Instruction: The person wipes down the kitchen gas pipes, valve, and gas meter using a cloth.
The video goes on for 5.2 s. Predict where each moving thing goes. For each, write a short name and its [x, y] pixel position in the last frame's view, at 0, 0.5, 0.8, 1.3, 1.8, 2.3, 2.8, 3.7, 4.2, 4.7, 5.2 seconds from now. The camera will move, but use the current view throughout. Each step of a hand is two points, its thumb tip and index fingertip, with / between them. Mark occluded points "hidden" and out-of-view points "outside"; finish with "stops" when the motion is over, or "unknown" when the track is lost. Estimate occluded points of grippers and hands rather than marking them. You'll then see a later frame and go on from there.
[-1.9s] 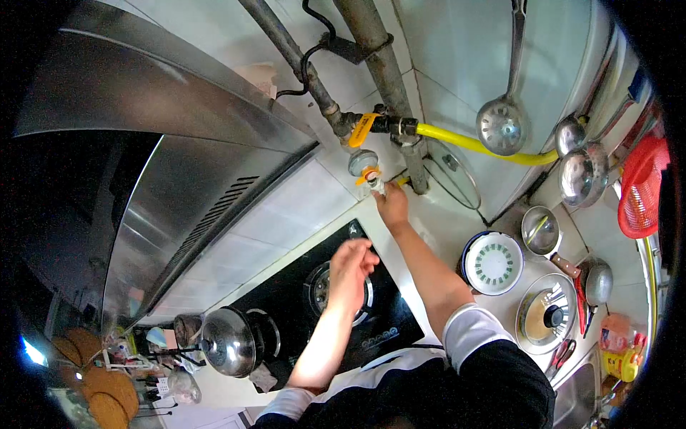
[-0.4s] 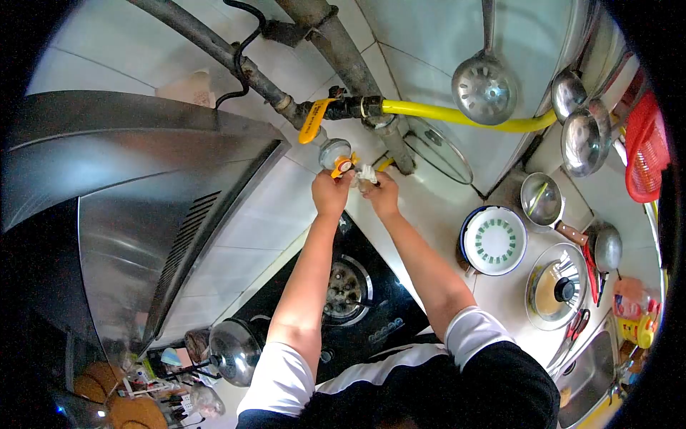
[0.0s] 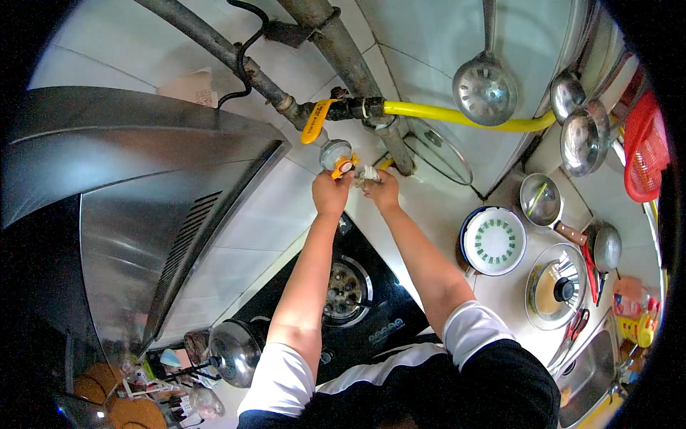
white wiping cloth: [367, 174] [366, 178] [360, 174] [361, 203] [362, 166] [371, 174] [364, 169] [349, 172] [387, 190] [385, 133] [379, 141]
left hand: [353, 173]/[340, 175] [352, 174]/[341, 174] [349, 173]/[343, 173] [361, 212]/[355, 203] [360, 177]/[350, 170] [367, 180]/[361, 176] [361, 178]/[354, 171] [341, 175]/[333, 166] [384, 232]/[374, 212] [387, 238]/[386, 227] [411, 231]/[413, 223]
right hand: [365, 182]/[364, 176] [365, 184]/[365, 177] [361, 180]/[362, 176] [365, 226]/[360, 207] [394, 236]/[386, 223] [401, 236]/[395, 224] [400, 238]/[394, 227] [398, 235]/[393, 224] [399, 184]/[399, 167] [388, 131]/[390, 118] [388, 140]/[380, 132]

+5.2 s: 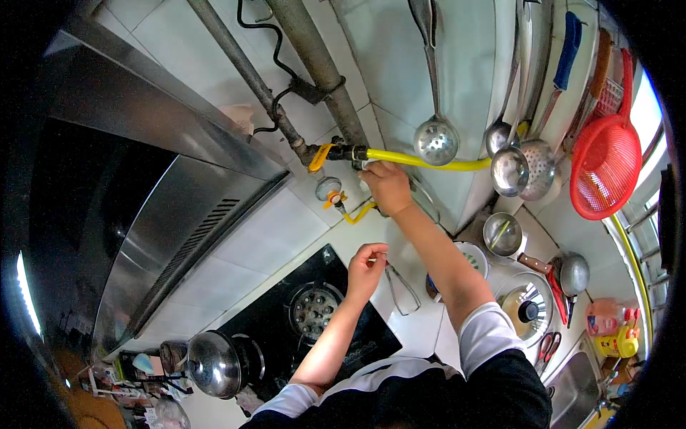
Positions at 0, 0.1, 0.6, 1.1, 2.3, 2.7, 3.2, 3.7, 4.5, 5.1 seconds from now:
white wiping cloth: [363, 180] [365, 177] [350, 170] [343, 169] [335, 168] [331, 161] [319, 156] [347, 161] [339, 166] [342, 167]
left hand: [384, 254]/[386, 247] [389, 253]/[390, 246] [381, 252]/[384, 247] [368, 258]/[371, 253] [339, 176]/[327, 174] [336, 157]/[324, 155] [323, 155]/[313, 151] [348, 167]/[337, 151] [339, 175]/[334, 156] [341, 174]/[338, 155]
right hand: [370, 180]/[365, 173] [371, 183]/[364, 176] [374, 150]/[376, 132] [359, 148]/[360, 131] [369, 158]/[360, 150] [370, 160]/[363, 154] [374, 157]/[360, 151] [372, 162]/[361, 152] [369, 160]/[356, 148] [369, 157]/[357, 147]

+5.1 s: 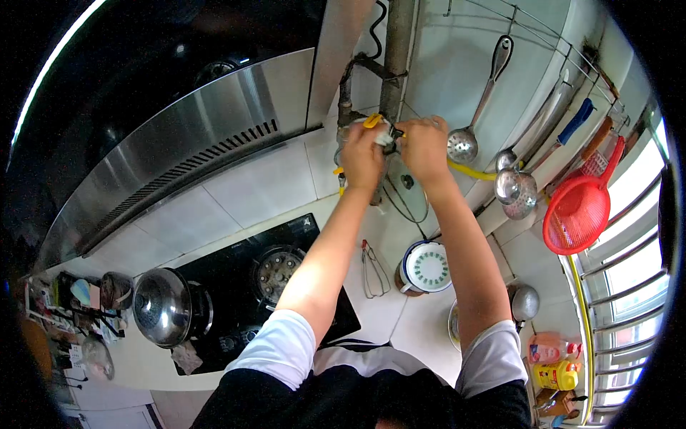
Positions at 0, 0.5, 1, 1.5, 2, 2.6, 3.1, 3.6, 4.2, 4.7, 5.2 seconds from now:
white wiping cloth: [382, 137] [365, 131] [388, 141] [379, 138] [385, 139] [380, 143] [378, 166] [388, 130] [402, 133] [409, 139] [411, 139]
left hand: [377, 143]/[383, 126] [362, 137]/[364, 119] [382, 150]/[391, 132] [387, 154]/[395, 132] [376, 149]/[385, 129] [371, 151]/[374, 129] [380, 169]/[379, 165] [369, 173]/[372, 163] [382, 187]/[384, 178] [376, 201]/[379, 192] [369, 209]/[371, 200]
right hand: [406, 139]/[399, 127] [405, 137]/[397, 127] [406, 136]/[398, 127] [406, 139]/[400, 130] [405, 138]/[399, 128] [404, 139]/[400, 128] [381, 185]/[389, 156] [387, 134]/[392, 116] [413, 144]/[407, 136] [418, 155]/[417, 151] [424, 161]/[421, 155]

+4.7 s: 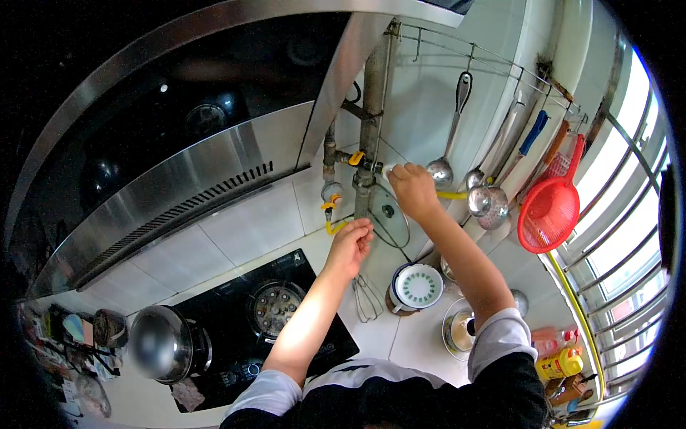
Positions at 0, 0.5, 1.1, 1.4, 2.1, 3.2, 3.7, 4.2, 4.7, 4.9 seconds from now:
white wiping cloth: [388, 172] [389, 171] [393, 170] [395, 170] [390, 163] [403, 204] [377, 211] [393, 158] [406, 43] [403, 45]
left hand: [364, 229]/[366, 221] [358, 236]/[358, 228] [343, 245]/[345, 238] [352, 250]/[352, 243] [387, 178]/[385, 163] [394, 240]/[396, 234] [374, 230]/[371, 221] [386, 174]/[381, 163] unknown
right hand: [397, 185]/[396, 181] [403, 189]/[399, 184] [408, 193]/[405, 188] [399, 192]/[393, 173] [401, 269]/[406, 250] [409, 210]/[413, 202] [378, 223]/[384, 212] [391, 180]/[403, 165] [402, 63]/[409, 46] [404, 55]/[412, 39]

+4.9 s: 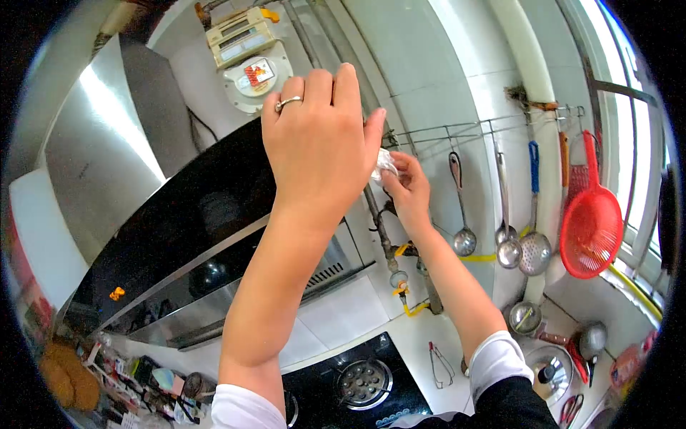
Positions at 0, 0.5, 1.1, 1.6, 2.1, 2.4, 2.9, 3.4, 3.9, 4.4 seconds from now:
white wiping cloth: [384, 165] [384, 118] [328, 73] [345, 109] [328, 126] [311, 115] [297, 71] [308, 87] [303, 63] [299, 67]
left hand: [369, 114]/[352, 73] [370, 111]/[357, 93] [364, 113]/[360, 100] [361, 112]/[363, 99] [360, 113]/[361, 100] [358, 117]/[357, 103] [359, 123]/[356, 108] [363, 119]/[359, 105] [356, 125]/[355, 109] [362, 121]/[359, 106]
right hand: [386, 172]/[389, 157] [387, 135]/[387, 117] [329, 89]/[324, 73] [345, 129]/[339, 127] [319, 147]/[316, 134] [296, 142]/[305, 120] [293, 96]/[295, 75] [299, 113]/[301, 94] [299, 85]/[300, 61] [294, 81]/[291, 76]

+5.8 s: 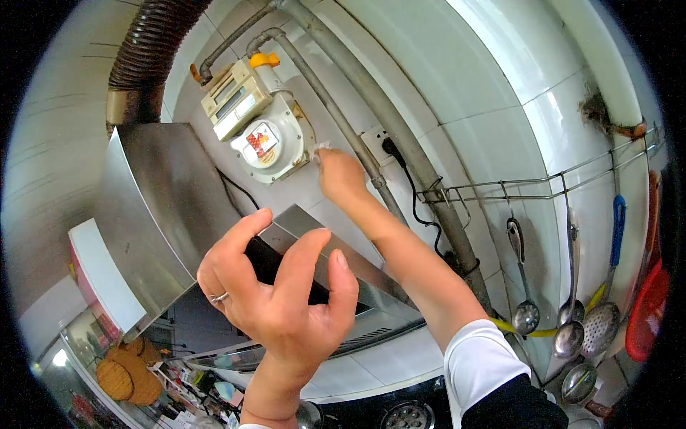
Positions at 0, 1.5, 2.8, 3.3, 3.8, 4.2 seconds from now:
white wiping cloth: [322, 150] [319, 123] [309, 110] [308, 106] [311, 114] [317, 129]
right hand: [327, 167]/[321, 160] [319, 137]/[312, 125] [315, 131]/[309, 121] [308, 130]/[307, 113] [307, 134]/[308, 127] [313, 151]/[318, 141]

